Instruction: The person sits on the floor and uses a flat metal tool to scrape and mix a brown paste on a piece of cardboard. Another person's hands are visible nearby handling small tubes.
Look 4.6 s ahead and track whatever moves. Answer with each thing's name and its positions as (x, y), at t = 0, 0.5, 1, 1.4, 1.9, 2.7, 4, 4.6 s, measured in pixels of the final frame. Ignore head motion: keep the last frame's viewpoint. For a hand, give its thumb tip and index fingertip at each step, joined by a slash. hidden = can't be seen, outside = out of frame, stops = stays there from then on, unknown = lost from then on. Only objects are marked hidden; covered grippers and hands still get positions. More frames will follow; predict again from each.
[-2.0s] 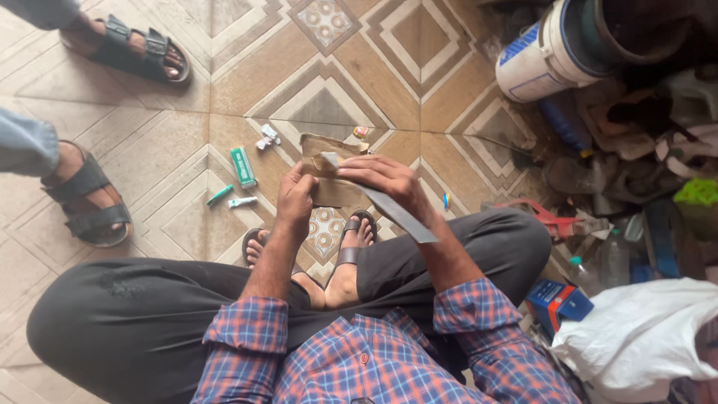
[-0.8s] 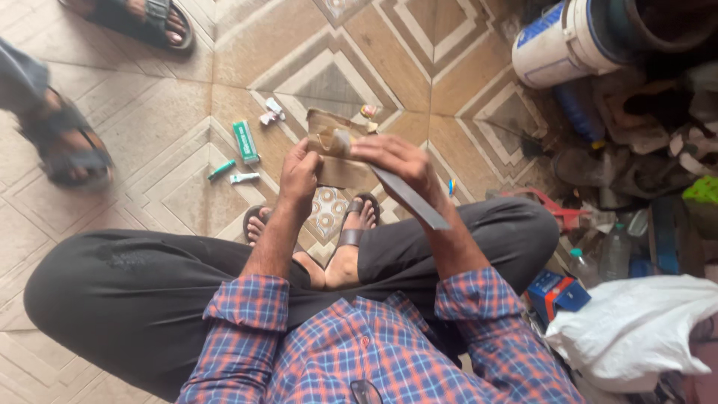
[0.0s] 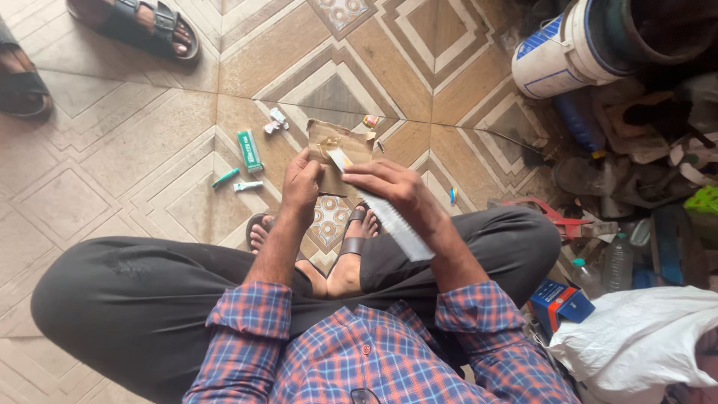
flat metal blade: (379, 205) (382, 190) (377, 186) (381, 214) (375, 205) (381, 188) (378, 196) (376, 201)
right hand: (365, 187)/(348, 170) (364, 184)/(351, 166) (353, 176)/(348, 165) (362, 192)/(348, 177) (358, 186)/(346, 172) (356, 181)/(352, 169) (359, 186)/(347, 169) (363, 190)/(349, 172)

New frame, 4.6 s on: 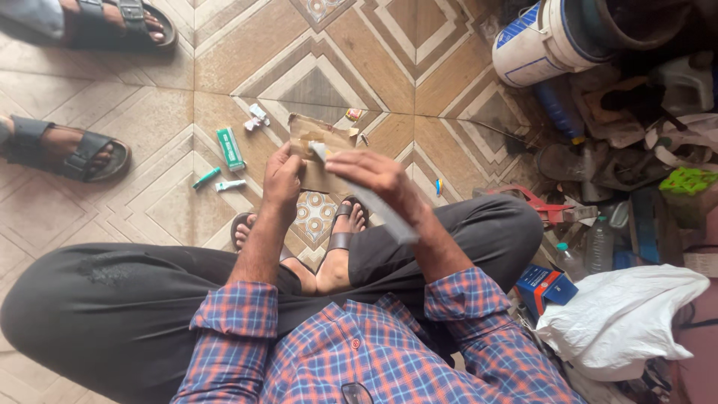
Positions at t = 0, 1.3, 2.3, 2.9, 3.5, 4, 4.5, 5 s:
flat metal blade: (363, 194) (372, 177) (361, 193) (369, 179) (374, 180) (363, 196) (371, 160) (367, 151)
right hand: (350, 184)/(335, 166) (344, 167)/(338, 155) (344, 175)/(329, 160) (346, 163)/(338, 152) (344, 168)/(337, 156) (348, 182)/(331, 161) (353, 160)/(349, 150) (352, 150)/(347, 138)

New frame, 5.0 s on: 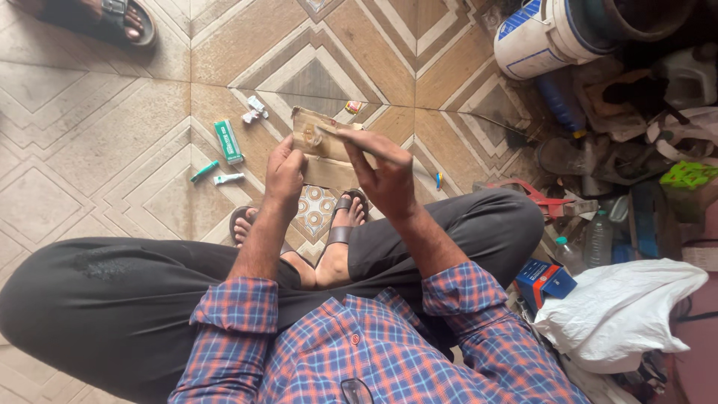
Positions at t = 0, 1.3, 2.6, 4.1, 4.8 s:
flat metal blade: (363, 146) (365, 184) (363, 175) (368, 171) (361, 188)
right hand: (348, 145)/(344, 132) (345, 167)/(332, 149) (338, 160)/(332, 149) (342, 157)/(336, 147) (341, 172)/(328, 156)

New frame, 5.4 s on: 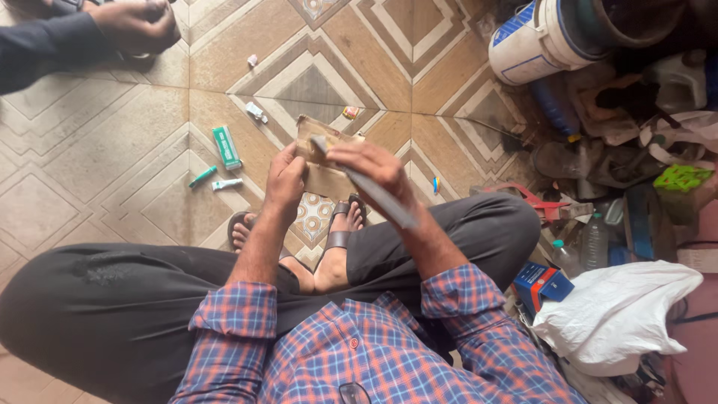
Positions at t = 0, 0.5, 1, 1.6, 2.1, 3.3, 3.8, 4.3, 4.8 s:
flat metal blade: (365, 185) (370, 180) (373, 171) (374, 183) (374, 163) (380, 165) (364, 172) (370, 182) (374, 174)

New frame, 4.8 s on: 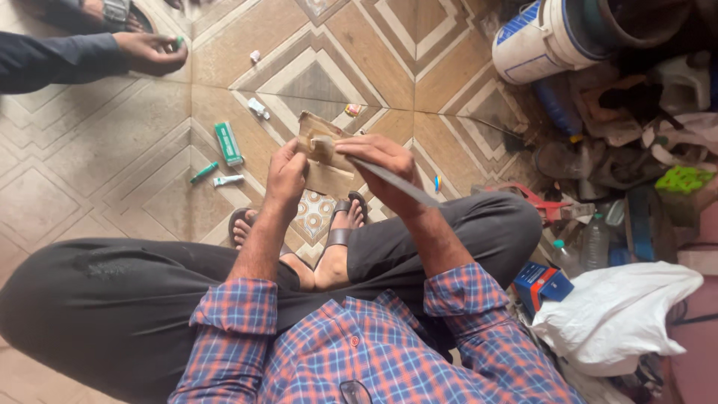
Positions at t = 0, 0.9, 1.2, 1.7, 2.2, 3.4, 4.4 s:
flat metal blade: (377, 172) (384, 171) (379, 175) (370, 187) (382, 174) stops
right hand: (349, 166)/(342, 153) (349, 161)/(343, 150) (345, 168)/(341, 156) (348, 181)/(337, 164) (351, 161)/(344, 150) stops

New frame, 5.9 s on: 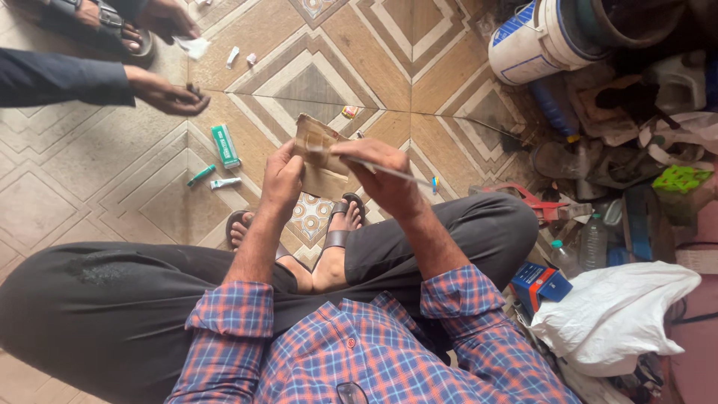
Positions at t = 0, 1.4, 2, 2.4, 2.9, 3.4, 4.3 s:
flat metal blade: (374, 166) (369, 185) (365, 174) (370, 179) (371, 172) stops

